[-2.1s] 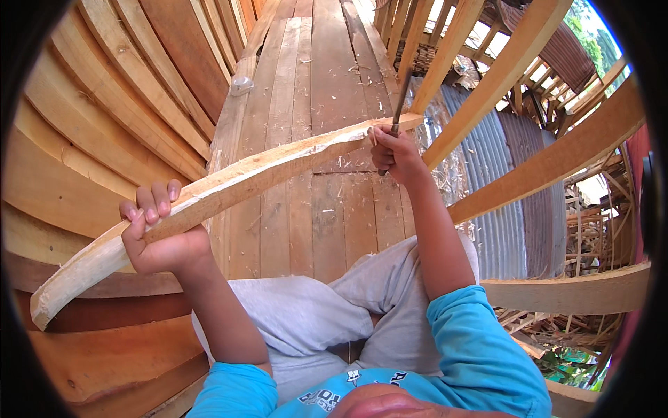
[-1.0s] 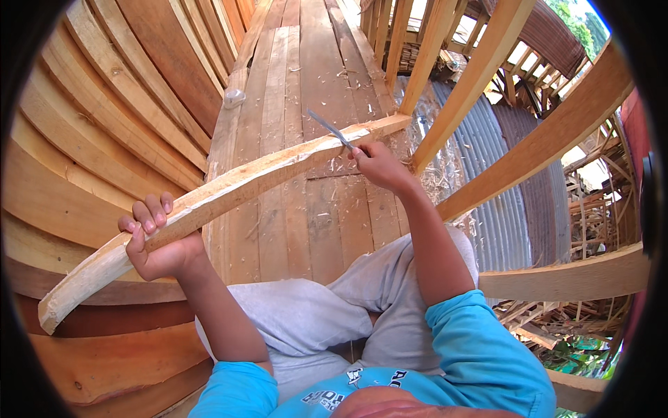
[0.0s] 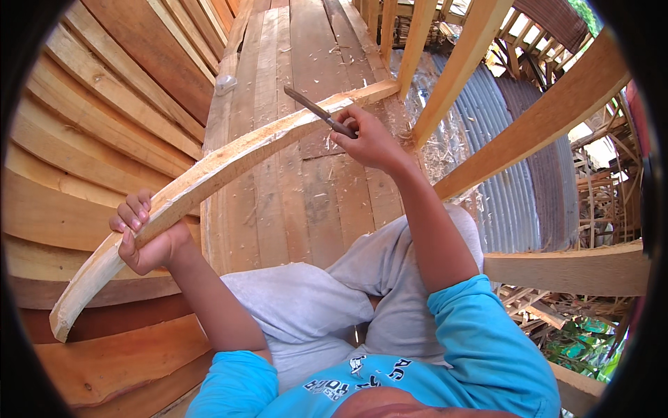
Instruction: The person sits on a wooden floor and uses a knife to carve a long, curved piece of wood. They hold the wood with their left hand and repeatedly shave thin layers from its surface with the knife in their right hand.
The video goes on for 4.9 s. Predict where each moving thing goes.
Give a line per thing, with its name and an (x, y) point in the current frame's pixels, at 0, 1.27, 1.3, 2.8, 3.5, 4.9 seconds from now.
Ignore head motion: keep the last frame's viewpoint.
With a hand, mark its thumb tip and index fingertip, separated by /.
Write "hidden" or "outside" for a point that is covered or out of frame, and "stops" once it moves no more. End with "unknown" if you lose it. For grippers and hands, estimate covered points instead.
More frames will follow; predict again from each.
long curved piece of wood: (214, 172) (199, 182) (200, 182) (205, 175) (201, 184) (207, 185)
carving knife: (327, 117) (279, 141) (292, 129) (306, 116) (302, 118) (293, 137)
left hand: (127, 233)/(126, 231) (132, 225)/(129, 228) (133, 225)/(129, 227) (129, 223)/(126, 226) (129, 222)/(123, 217) (174, 199)/(173, 201)
right hand: (335, 135)/(341, 128) (315, 126)/(321, 151) (318, 123)/(324, 149) (323, 111)/(328, 136) (324, 112)/(329, 139) (319, 131)/(326, 156)

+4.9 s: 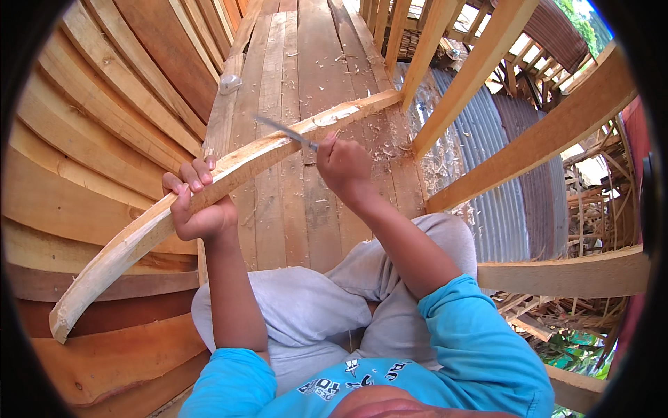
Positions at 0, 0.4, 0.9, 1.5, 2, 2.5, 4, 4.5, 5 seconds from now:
carving knife: (303, 140) (331, 119) (328, 119) (325, 119) (323, 125) (328, 125) (337, 131) stops
left hand: (184, 191)/(182, 194) (191, 186)/(185, 188) (187, 188)/(182, 190) (179, 185)/(176, 185) (177, 189)/(174, 192) (175, 194)/(170, 194) (166, 199)/(160, 195) stops
right hand: (330, 136)/(333, 161) (357, 117)/(356, 139) (353, 115)/(353, 134) (350, 115)/(356, 130) (342, 128)/(345, 151) (352, 124)/(355, 147) (341, 124)/(352, 151) (341, 129)/(354, 151) (342, 132)/(354, 153)

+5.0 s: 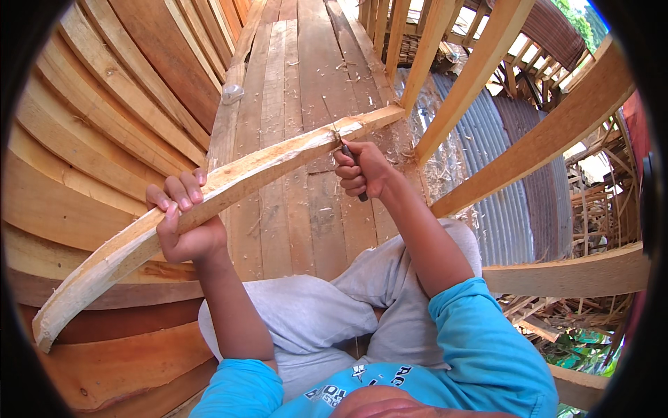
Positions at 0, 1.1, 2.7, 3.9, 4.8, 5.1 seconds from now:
carving knife: (341, 144) (345, 139) (354, 147) (360, 134) (321, 146) (314, 154)
right hand: (343, 141)/(355, 162) (343, 136)/(352, 156) (353, 138)/(370, 164) (374, 136)/(375, 159) (348, 141)/(350, 164) (350, 140)/(350, 164)

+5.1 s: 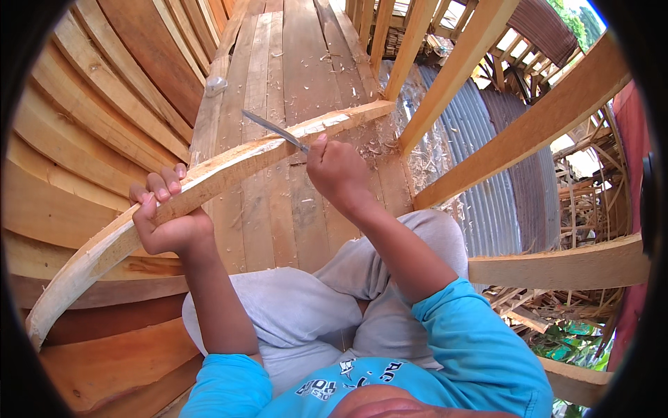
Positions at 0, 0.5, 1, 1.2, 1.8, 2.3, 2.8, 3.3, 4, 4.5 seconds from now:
carving knife: (295, 142) (292, 135) (309, 124) (317, 124) (294, 139) (307, 130) (343, 114) (336, 112) (332, 133) (410, 85)
left hand: (151, 197)/(148, 203) (162, 190)/(161, 199) (164, 196)/(160, 200) (169, 191)/(168, 195) (166, 194)/(166, 201) (168, 192)/(167, 196) stops
right hand: (332, 128)/(332, 152) (318, 128)/(324, 153) (328, 127)/(331, 151) (340, 126)/(338, 148) (325, 128)/(329, 150) (339, 125)/(340, 147) (360, 108)/(362, 130) (345, 112)/(345, 135) (345, 129)/(374, 155) (414, 97)/(418, 94)

